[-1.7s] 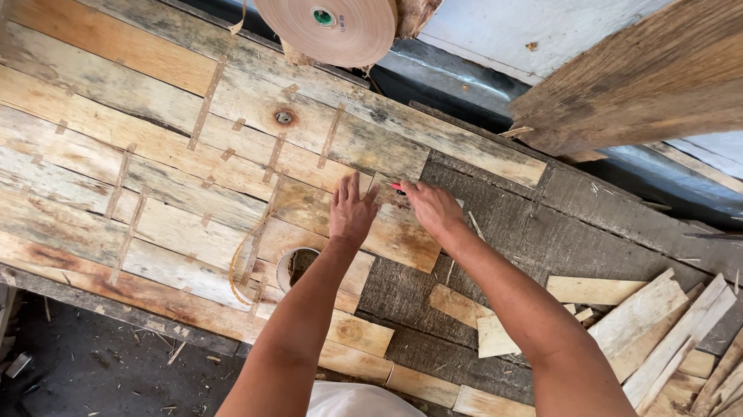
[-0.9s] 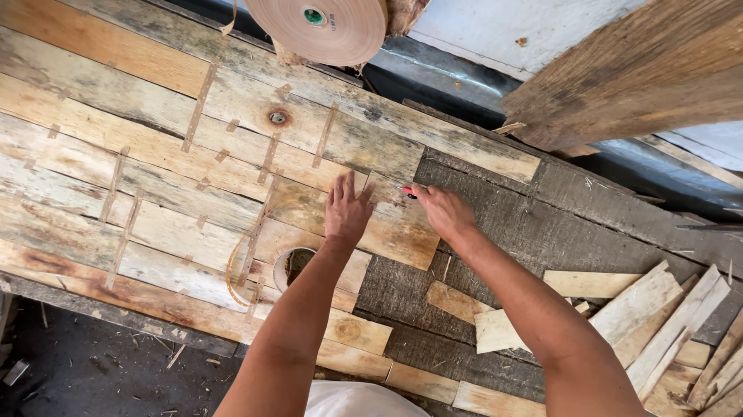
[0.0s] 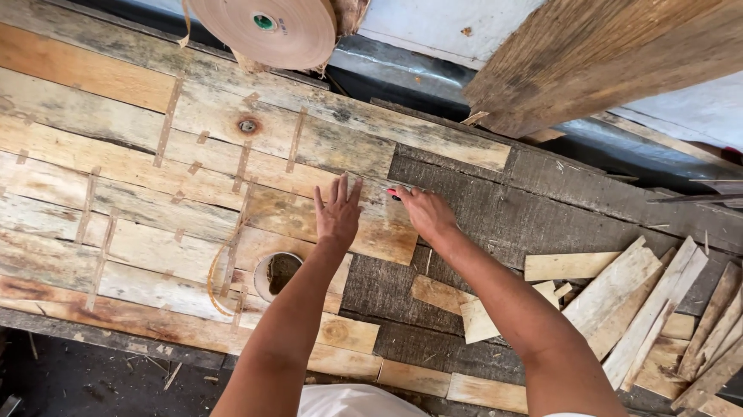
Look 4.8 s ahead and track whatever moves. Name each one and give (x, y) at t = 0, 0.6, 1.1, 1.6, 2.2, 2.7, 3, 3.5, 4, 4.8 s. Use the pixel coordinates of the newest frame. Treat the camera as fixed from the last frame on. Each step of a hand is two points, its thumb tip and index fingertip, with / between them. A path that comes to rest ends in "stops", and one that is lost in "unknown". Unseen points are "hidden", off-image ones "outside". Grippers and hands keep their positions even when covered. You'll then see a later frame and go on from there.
red utility knife: (395, 193) (406, 196) (433, 204) (477, 221) (490, 218) stops
short tapered veneer sliver: hidden hidden hidden hidden (387, 181) (412, 111) hidden hidden hidden hidden
right hand: (426, 201)/(401, 183) (443, 206)/(412, 187) (469, 218)/(440, 196) (486, 229)/(482, 213) (424, 191)/(428, 183) (435, 134)/(434, 127) (434, 149)/(440, 139) (417, 224)/(426, 207) (435, 222)/(437, 204) (436, 225)/(437, 206)

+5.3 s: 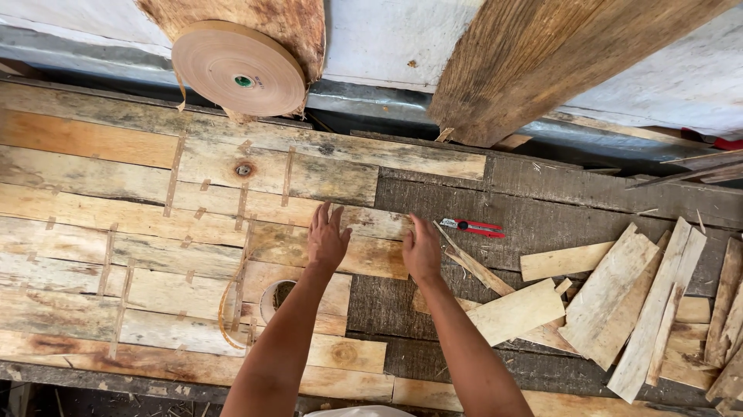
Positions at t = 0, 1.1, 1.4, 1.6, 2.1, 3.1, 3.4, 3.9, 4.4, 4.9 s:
thin wooden stick: (452, 242) (452, 242) (452, 242) (452, 242) (452, 242) (452, 242) (452, 242) (452, 242) (456, 258) (451, 265)
left hand: (349, 229)/(338, 204) (347, 230)/(341, 201) (364, 231)/(355, 209) (407, 265)/(403, 244) (384, 337)/(387, 316) (335, 368)/(328, 350) (347, 348)/(345, 333) (377, 323)/(375, 309) (421, 292)/(416, 282) (434, 282)/(419, 275)
right hand: (409, 232)/(414, 214) (372, 213)/(374, 192) (392, 262)/(402, 261) (411, 315)/(426, 320) (417, 345)/(419, 323) (415, 353)/(421, 326) (412, 346)/(420, 323) (466, 290)/(469, 279) (467, 283)/(477, 279) (468, 283)/(472, 278)

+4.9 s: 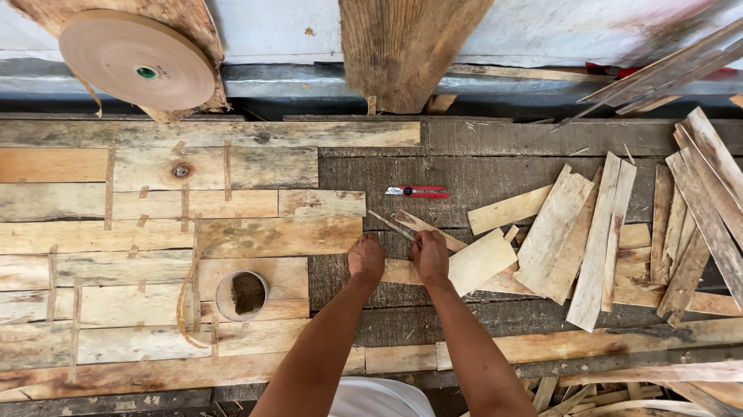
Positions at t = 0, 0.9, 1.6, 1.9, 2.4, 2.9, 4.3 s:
thin wooden stick: (397, 228) (427, 281) (335, 163) (320, 135) (335, 137) (385, 100) (382, 122)
left hand: (385, 247)/(370, 243) (371, 242)/(369, 244) (321, 192)/(324, 189) (289, 170)/(287, 164) (296, 161)/(296, 160) (327, 147)/(330, 149) (335, 154)/(342, 161)
right hand: (415, 242)/(418, 237) (412, 234)/(412, 229) (332, 187)/(330, 191) (312, 138)/(311, 145) (324, 150)/(325, 158) (362, 102)/(374, 89) (363, 130)/(367, 118)

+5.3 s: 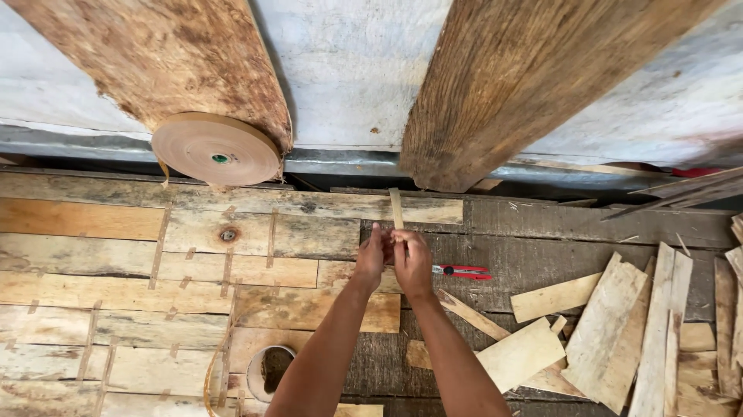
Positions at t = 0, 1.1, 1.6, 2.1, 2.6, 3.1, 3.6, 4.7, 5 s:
thin wooden stick: hidden (441, 264) hidden hidden hidden outside outside hidden hidden
long narrow pale veneer strip: (398, 226) (403, 292) (391, 325) outside outside outside outside hidden hidden
left hand: (374, 226)/(394, 232) (407, 331)/(411, 346) (391, 375)/(390, 382) outside outside outside outside outside/(121, 416) outside/(134, 407)
right hand: (401, 240)/(398, 235) (419, 288)/(413, 281) (404, 335)/(399, 338) outside outside outside outside outside (214, 416)/outside

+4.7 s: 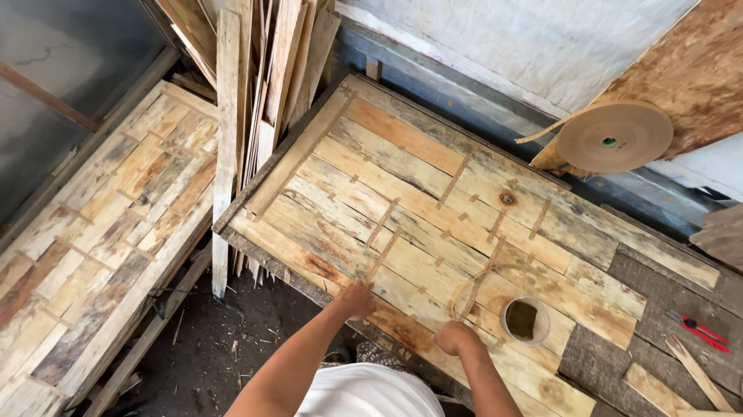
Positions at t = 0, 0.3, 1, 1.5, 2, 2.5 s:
left hand: (375, 305)/(371, 283) (375, 295)/(373, 283) (328, 199)/(320, 208) (268, 128)/(268, 124) (286, 109)/(272, 92) (281, 109)/(280, 105)
right hand: (432, 337)/(449, 340) (442, 326)/(453, 338) (362, 221)/(364, 223) (288, 131)/(293, 119) (292, 103)/(303, 96) (291, 95)/(302, 95)

